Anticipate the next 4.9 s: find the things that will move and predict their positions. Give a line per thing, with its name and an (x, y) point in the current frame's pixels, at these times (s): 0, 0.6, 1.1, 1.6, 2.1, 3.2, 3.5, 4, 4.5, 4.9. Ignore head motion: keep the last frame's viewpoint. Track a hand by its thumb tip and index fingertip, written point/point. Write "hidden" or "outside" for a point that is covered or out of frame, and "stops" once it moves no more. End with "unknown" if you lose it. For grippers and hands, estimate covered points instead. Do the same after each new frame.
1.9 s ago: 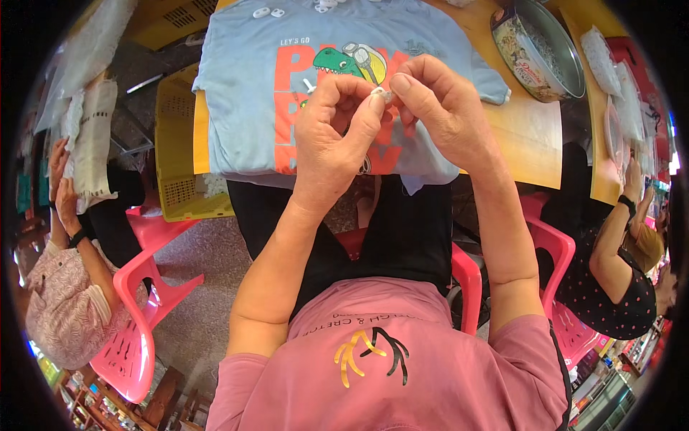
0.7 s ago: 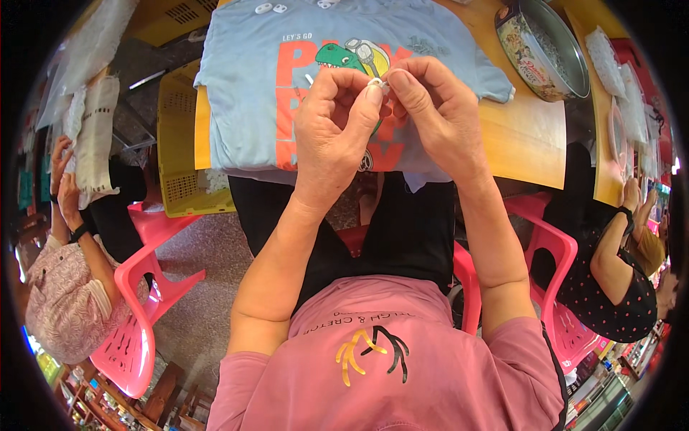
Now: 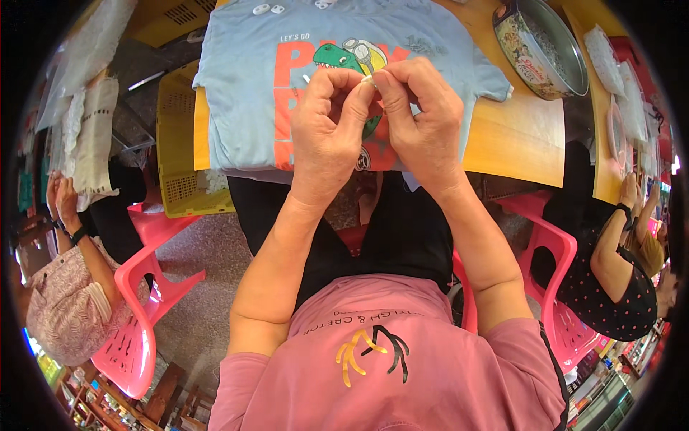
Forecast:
small white plastic shell: (367, 79) (370, 79) (377, 81) (376, 85) (375, 80) (378, 85) (380, 88) (353, 74) (357, 75) (348, 73)
small white plastic shell: (261, 10) (261, 10) (261, 10) (261, 10) (261, 10) (261, 10) (261, 10) (261, 10) outside (381, 29)
left hand: (370, 86)/(364, 83) (371, 84)/(369, 85) (377, 90)/(378, 92) (380, 92)/(379, 92) (374, 88)/(374, 91) (378, 92)/(377, 94) (379, 99)/(376, 103) (356, 82)/(356, 86) (356, 86)/(355, 88) (346, 81)/(349, 81)
right hand: (379, 76)/(388, 78) (396, 77)/(397, 66) (396, 82)/(401, 73) (391, 92)/(398, 87) (410, 81)/(407, 72) (394, 92)/(399, 84) (396, 99)/(392, 91) outside outside (395, 35)/(374, 22)

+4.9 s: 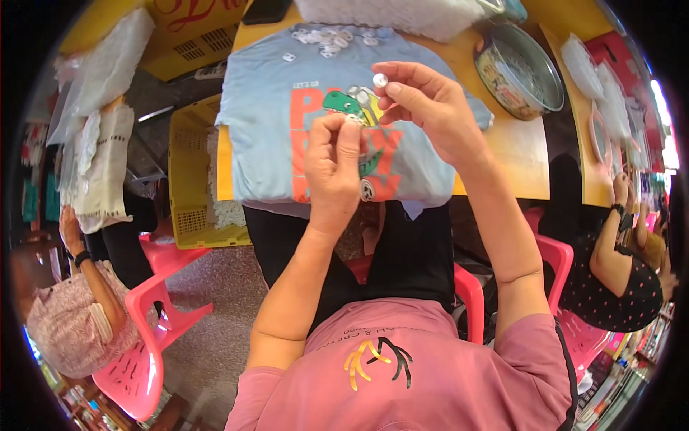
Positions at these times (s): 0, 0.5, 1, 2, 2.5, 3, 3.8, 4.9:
small white plastic shell: (354, 119) (358, 126) (356, 125) (373, 127) (374, 125) (371, 121) (371, 126) (371, 152)
small white plastic shell: (380, 80) (388, 107) (382, 116) (386, 113) (386, 114) (381, 116) (377, 119) (371, 146)
left hand: (353, 126)/(355, 125) (355, 129)/(361, 125) (355, 129)/(361, 125) (371, 130)/(378, 126) (374, 128)/(373, 132) (374, 128)/(373, 134) (372, 132)/(370, 131) (382, 160)/(382, 120)
right hand: (392, 84)/(373, 72) (398, 113)/(388, 96) (385, 124)/(385, 109) (396, 111)/(382, 100) (394, 112)/(383, 102) (393, 119)/(383, 105) (387, 121)/(373, 109) (387, 145)/(378, 137)

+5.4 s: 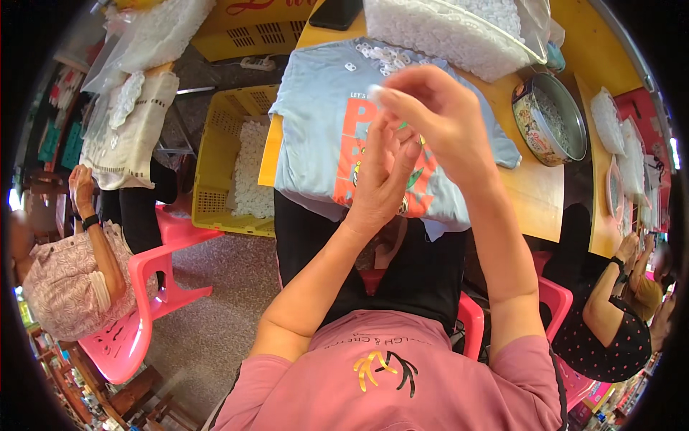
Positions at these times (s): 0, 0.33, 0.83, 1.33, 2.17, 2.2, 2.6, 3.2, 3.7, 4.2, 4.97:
small white plastic shell: (350, 67) (350, 67) (349, 77) (430, 141) (416, 140) (416, 139) (422, 143) (432, 153) (426, 146) (424, 143) (421, 142)
tiny metal spring: hidden hidden hidden hidden (464, 141) (464, 141) (463, 140) (439, 142) (433, 143) (428, 146) (424, 144)
left hand: (421, 144)/(398, 98) (413, 143)/(397, 105) (400, 138)/(394, 110) (419, 151)/(424, 135) (405, 144)/(407, 128) (405, 144)/(406, 128) (411, 146)/(411, 140) (419, 157)/(420, 145) (417, 149)/(416, 141) stops
right hand: (386, 92)/(382, 85) (333, 28)/(328, 26) (355, 75)/(355, 70) (433, 132)/(431, 143) (478, 146)/(479, 140) (477, 147)/(478, 141) (471, 143)/(473, 137) (449, 145)/(442, 142) (443, 146)/(443, 140) (439, 144)/(434, 130) (432, 146)/(429, 126)

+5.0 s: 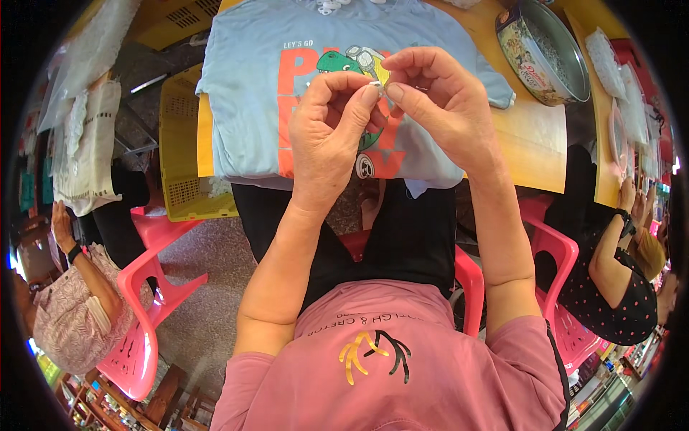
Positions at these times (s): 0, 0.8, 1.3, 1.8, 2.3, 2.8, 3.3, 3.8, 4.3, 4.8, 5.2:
right hand: (394, 88)/(387, 63) (389, 89)/(381, 60) (395, 91)/(390, 81) (400, 86)/(394, 79) (402, 90)/(405, 81) (395, 88)/(400, 84) (384, 89)/(388, 86) (398, 83)/(397, 80) (390, 88)/(394, 87) (386, 92)/(392, 93) (380, 97)/(394, 95)

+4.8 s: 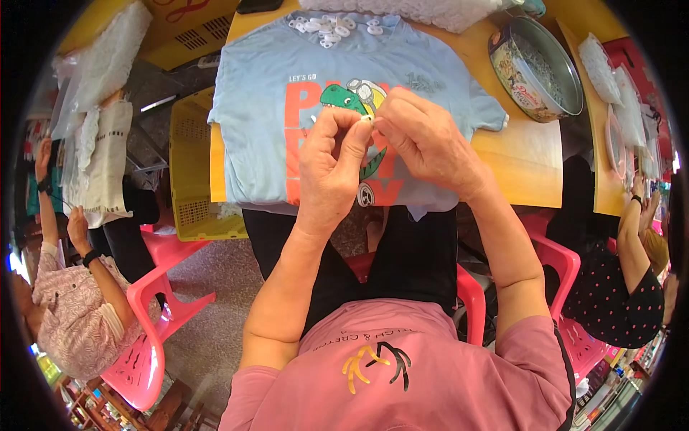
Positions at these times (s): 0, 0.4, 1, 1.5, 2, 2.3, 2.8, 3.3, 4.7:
small white plastic shell: (375, 29) (375, 29) (376, 26) (387, 26) (392, 101) (385, 105) (385, 101) (380, 101) (370, 105)
left hand: (367, 125)/(366, 130) (367, 125)/(365, 129) (360, 118)/(362, 121) stops
right hand: (384, 123)/(389, 124) (379, 129)/(391, 126) (387, 29)/(386, 24) (388, 23)/(386, 28) (405, 99)/(386, 92) (401, 103)/(381, 94) (400, 102)/(383, 90) (391, 106)/(383, 86) (384, 110)/(374, 94)

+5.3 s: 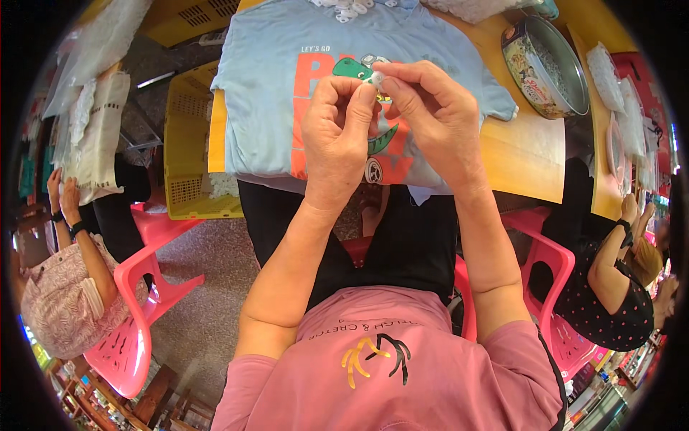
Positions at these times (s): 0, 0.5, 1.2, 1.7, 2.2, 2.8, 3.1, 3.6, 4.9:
small white plastic shell: (368, 84) (376, 85) (374, 91) (373, 107) (380, 121) (287, 31) hidden hidden hidden
small white plastic shell: (378, 79) (383, 78) (378, 79) (372, 95) (381, 113) (285, 27) hidden hidden hidden
small white plastic shell: hidden (395, 0) (395, 0) (395, 0) (395, 0) (393, 1) (392, 1) (391, 1) (399, 94)
left hand: (371, 89)/(368, 95) (372, 92)/(378, 93) (374, 100)/(366, 97) (389, 117)/(374, 60) (398, 132)/(396, 84) (355, 80)/(346, 45) (351, 87)/(352, 57) (359, 90)/(365, 61) (383, 102)/(381, 90)
right hand: (390, 85)/(382, 71) (396, 82)/(384, 70) (395, 80)/(382, 70) (392, 89)/(369, 83) (398, 106)/(378, 101) (300, 20)/(289, 14) (292, 17)/(290, 14) (397, 7)/outside (406, 88)/(395, 85)

